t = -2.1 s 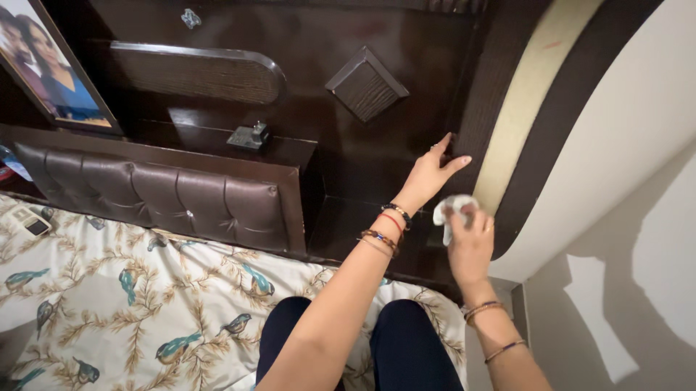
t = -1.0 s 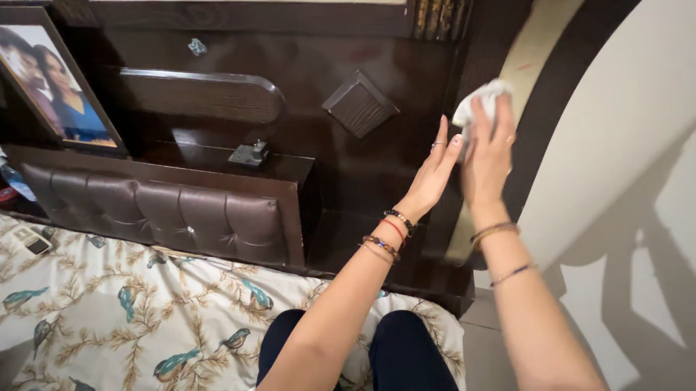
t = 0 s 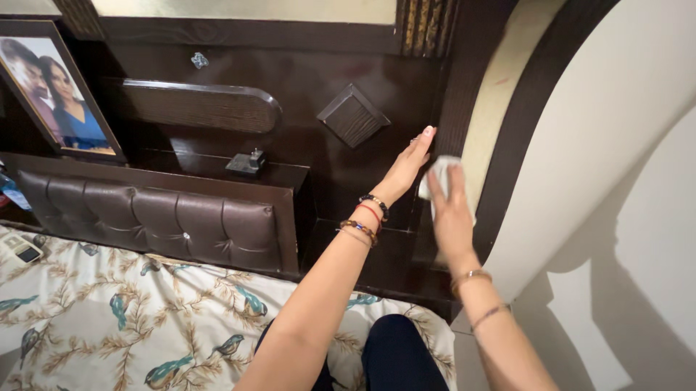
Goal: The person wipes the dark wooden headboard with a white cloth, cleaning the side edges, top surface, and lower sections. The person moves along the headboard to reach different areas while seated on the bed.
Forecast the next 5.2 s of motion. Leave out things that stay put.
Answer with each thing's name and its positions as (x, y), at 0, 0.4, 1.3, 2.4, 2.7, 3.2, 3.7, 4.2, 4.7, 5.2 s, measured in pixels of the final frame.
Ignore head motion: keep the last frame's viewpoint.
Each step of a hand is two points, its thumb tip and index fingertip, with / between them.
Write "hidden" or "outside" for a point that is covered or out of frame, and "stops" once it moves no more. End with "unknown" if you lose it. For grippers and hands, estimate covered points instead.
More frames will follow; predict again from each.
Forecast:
white cloth: (444, 179) (473, 98) (472, 220) (505, 100) (500, 120) (495, 108) (498, 106) (493, 131) (509, 92) (494, 139)
left hand: (424, 134)/(432, 131) (444, 157)/(431, 120) (478, 160)/(451, 121) (477, 177)/(451, 120) (467, 167)/(455, 121) (481, 185)/(453, 122) stops
right hand: (444, 200)/(431, 173) (466, 116)/(457, 84) (466, 238)/(454, 211) (493, 121)/(493, 85) (478, 138)/(486, 109) (488, 108)/(499, 95) (497, 104)/(503, 88) (488, 130)/(495, 114) (510, 94)/(513, 75) (488, 143)/(492, 123)

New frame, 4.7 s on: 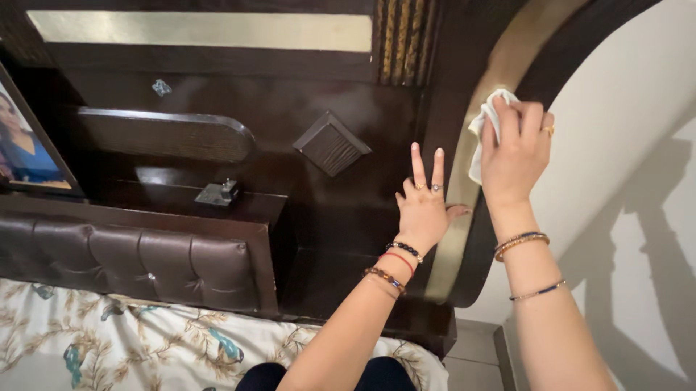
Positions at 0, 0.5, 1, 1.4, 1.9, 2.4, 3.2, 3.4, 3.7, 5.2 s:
white cloth: (490, 122) (477, 169) (495, 110) (471, 165) (467, 233) (470, 191) (482, 210) (470, 219) (465, 205) (489, 145)
left hand: (466, 212)/(435, 149) (461, 214)/(437, 146) (467, 215)/(436, 147) (456, 223)/(437, 147) (439, 236)/(441, 153) (441, 240)/(441, 150) (441, 239)/(436, 152) (442, 238)/(438, 152) (437, 230)/(441, 153) (440, 237)/(440, 149)
right hand: (491, 123)/(495, 104) (471, 172)/(474, 153) (491, 114)/(492, 98) (461, 169)/(466, 152) (453, 236)/(456, 217) (458, 196)/(458, 176) (476, 212)/(489, 197) (461, 228)/(472, 206) (454, 214)/(453, 192) (486, 161)/(480, 132)

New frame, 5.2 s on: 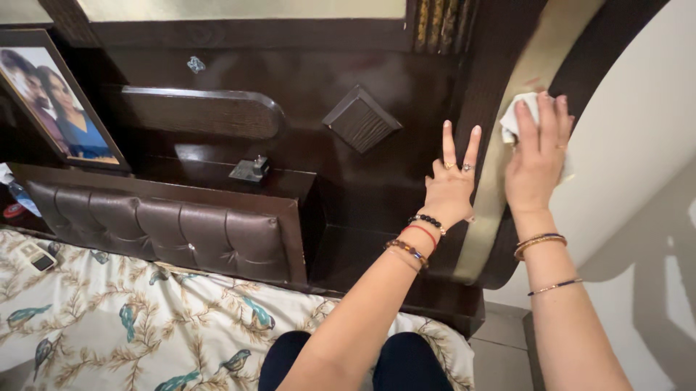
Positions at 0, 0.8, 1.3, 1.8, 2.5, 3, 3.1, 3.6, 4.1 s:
white cloth: (527, 119) (504, 196) (545, 136) (503, 199) (500, 164) (513, 151) (516, 159) (506, 200) (536, 131)
left hand: (470, 218)/(473, 126) (471, 213)/(477, 128) (474, 217)/(471, 124) (466, 199)/(476, 127) (469, 203)/(473, 128) (472, 208)/(470, 120) (474, 209)/(472, 121) (475, 213)/(477, 125) (476, 219)/(480, 130)
right hand: (523, 137)/(517, 106) (489, 205)/(498, 178) (535, 155)/(550, 123) (483, 212)/(495, 179) (486, 179)/(500, 141) (502, 164)/(519, 129) (506, 170)/(525, 137) (501, 207)/(516, 178) (531, 146)/(532, 129)

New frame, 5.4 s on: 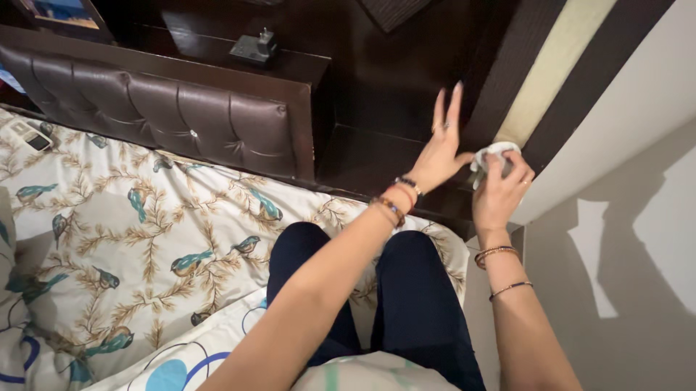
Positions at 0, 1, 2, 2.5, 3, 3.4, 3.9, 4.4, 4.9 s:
white cloth: (495, 161) (455, 199) (438, 192) (358, 169) (361, 131) (375, 125) (422, 146) (418, 157) (375, 168)
left hand: (473, 158)/(454, 86) (434, 210)/(438, 194) (430, 210)/(430, 189) (355, 183)/(349, 166) (355, 160)/(354, 159) (364, 147)/(364, 126) (408, 155)/(408, 137) (404, 169)/(406, 151) (363, 188)/(364, 166)
right hand: (491, 176)/(489, 155) (439, 214)/(437, 199) (437, 207)/(435, 190) (358, 182)/(355, 163) (353, 141)/(349, 126) (368, 130)/(366, 120) (418, 146)/(422, 146) (415, 161)/(418, 159) (366, 175)/(368, 172)

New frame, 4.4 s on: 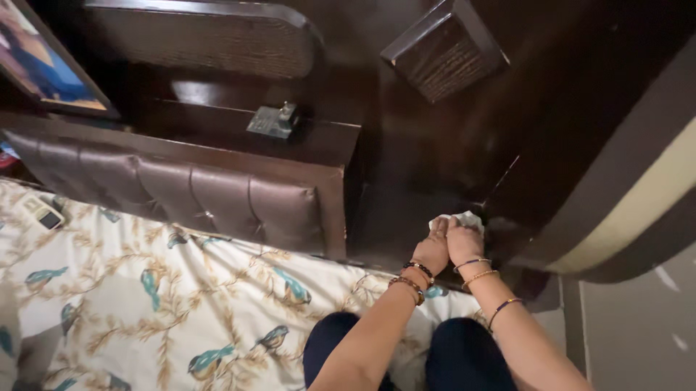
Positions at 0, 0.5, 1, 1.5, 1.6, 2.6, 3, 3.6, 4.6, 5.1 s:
white cloth: (457, 225) (409, 243) (394, 212) (434, 206) (439, 211) (405, 242) (400, 217) (435, 206) (411, 253) (390, 235)
left hand: (444, 242)/(442, 220) (397, 265)/(395, 240) (386, 233)/(387, 211) (418, 220)/(417, 204) (425, 225)/(423, 211) (393, 262)/(393, 238) (394, 235)/(391, 214) (424, 217)/(426, 201) (403, 273)/(398, 250) (385, 256)/(376, 250)
right hand: (453, 229)/(455, 225) (400, 252)/(402, 248) (389, 222)/(387, 214) (427, 211)/(429, 216) (434, 218)/(435, 217) (397, 254)/(397, 245) (396, 230)/(393, 218) (430, 220)/(431, 213) (403, 267)/(401, 256) (383, 253)/(371, 233)

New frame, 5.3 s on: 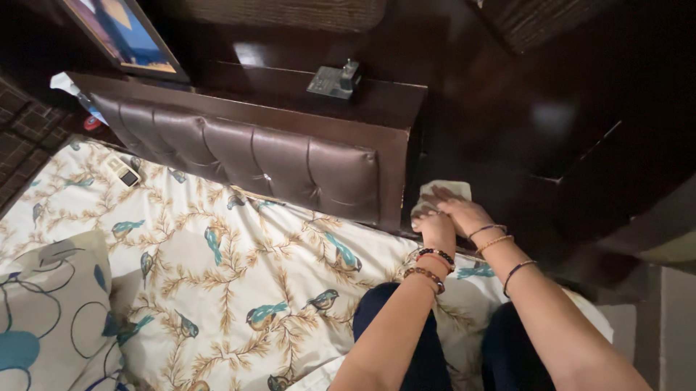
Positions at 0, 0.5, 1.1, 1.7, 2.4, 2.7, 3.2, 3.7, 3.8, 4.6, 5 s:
white cloth: (442, 199) (437, 179) (440, 173) (518, 192) (524, 205) (533, 234) (586, 263) (605, 263) (602, 264) (502, 242) (441, 232)
left hand: (439, 224)/(432, 217) (444, 206)/(445, 209) (444, 197)/(446, 201) (493, 204)/(496, 185) (503, 223)/(512, 203) (508, 254)/(516, 229) (554, 273)/(563, 250) (585, 276)/(588, 260) (584, 274)/(588, 253) (485, 257)/(479, 232) (428, 243)/(422, 232)
right hand: (437, 214)/(423, 195) (431, 196)/(422, 176) (437, 182)/(431, 164) (508, 188)/(510, 185) (522, 205)/(528, 199) (523, 248)/(529, 230) (581, 276)/(584, 255) (607, 281)/(608, 278) (600, 280)/(601, 280) (497, 254)/(498, 249) (444, 241)/(443, 232)

